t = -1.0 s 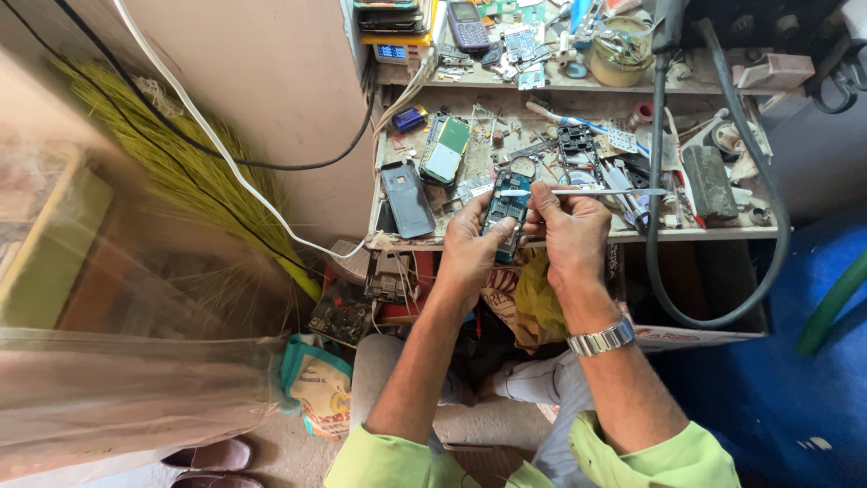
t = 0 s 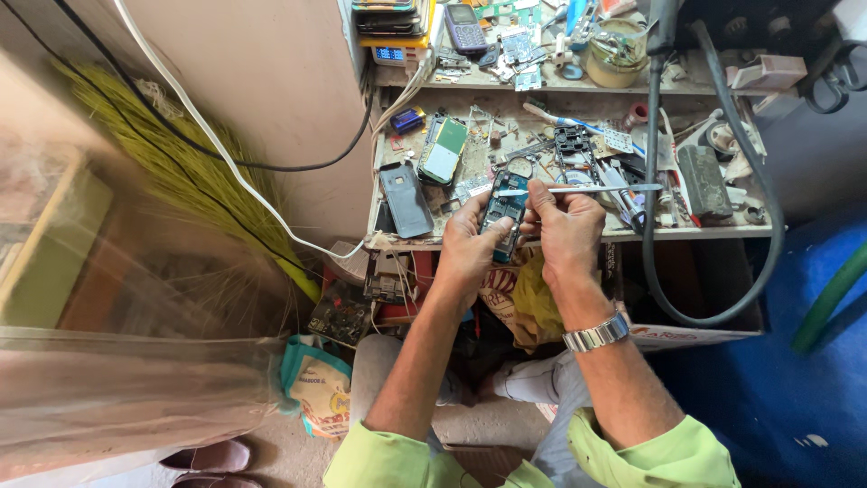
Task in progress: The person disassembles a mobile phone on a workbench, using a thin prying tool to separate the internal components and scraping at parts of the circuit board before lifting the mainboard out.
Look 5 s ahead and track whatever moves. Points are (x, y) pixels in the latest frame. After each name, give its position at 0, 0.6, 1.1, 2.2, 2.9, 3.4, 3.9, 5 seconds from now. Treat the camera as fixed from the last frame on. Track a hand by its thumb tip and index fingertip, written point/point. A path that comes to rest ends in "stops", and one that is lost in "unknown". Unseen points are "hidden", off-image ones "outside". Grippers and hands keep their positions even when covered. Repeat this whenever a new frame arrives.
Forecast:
opened phone with blue circuit board: (505, 214) (509, 218) (512, 221) (512, 219) (512, 220) (514, 218) (512, 220) (500, 195)
thin metal prying tool: (580, 190) (603, 197) (604, 220) (581, 237) (580, 242) (581, 235) (561, 264) (544, 264)
left hand: (511, 219)/(508, 192) (511, 222)/(505, 199) (508, 228)/(514, 204) (511, 225)/(512, 198) (510, 225)/(510, 197) (515, 227)/(515, 197) (512, 226)/(513, 199) (481, 168)/(500, 162)
right hand: (533, 181)/(530, 193) (547, 195)/(552, 189) (547, 217)/(547, 206) (531, 223)/(536, 212) (533, 225)/(537, 214) (536, 223)/(540, 212) (535, 236)/(532, 222) (506, 246)/(528, 214)

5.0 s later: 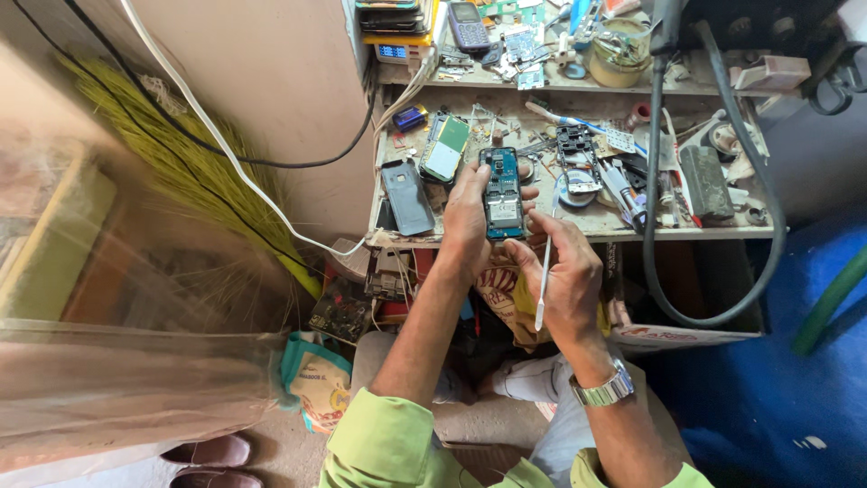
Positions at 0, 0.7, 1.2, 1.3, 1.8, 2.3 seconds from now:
thin metal prying tool: (546, 262) (589, 264) (613, 219) (608, 218) (593, 201) (590, 198)
left hand: (484, 166)/(503, 160) (476, 167)/(505, 163) (478, 168)/(510, 167) (480, 171)/(510, 168) (482, 169)/(507, 172) (480, 166)/(518, 176)
right hand: (508, 244)/(531, 212) (563, 226)/(562, 199) (560, 206)/(553, 201) (554, 205)/(548, 199) (565, 194)/(549, 192) (553, 189)/(539, 185)

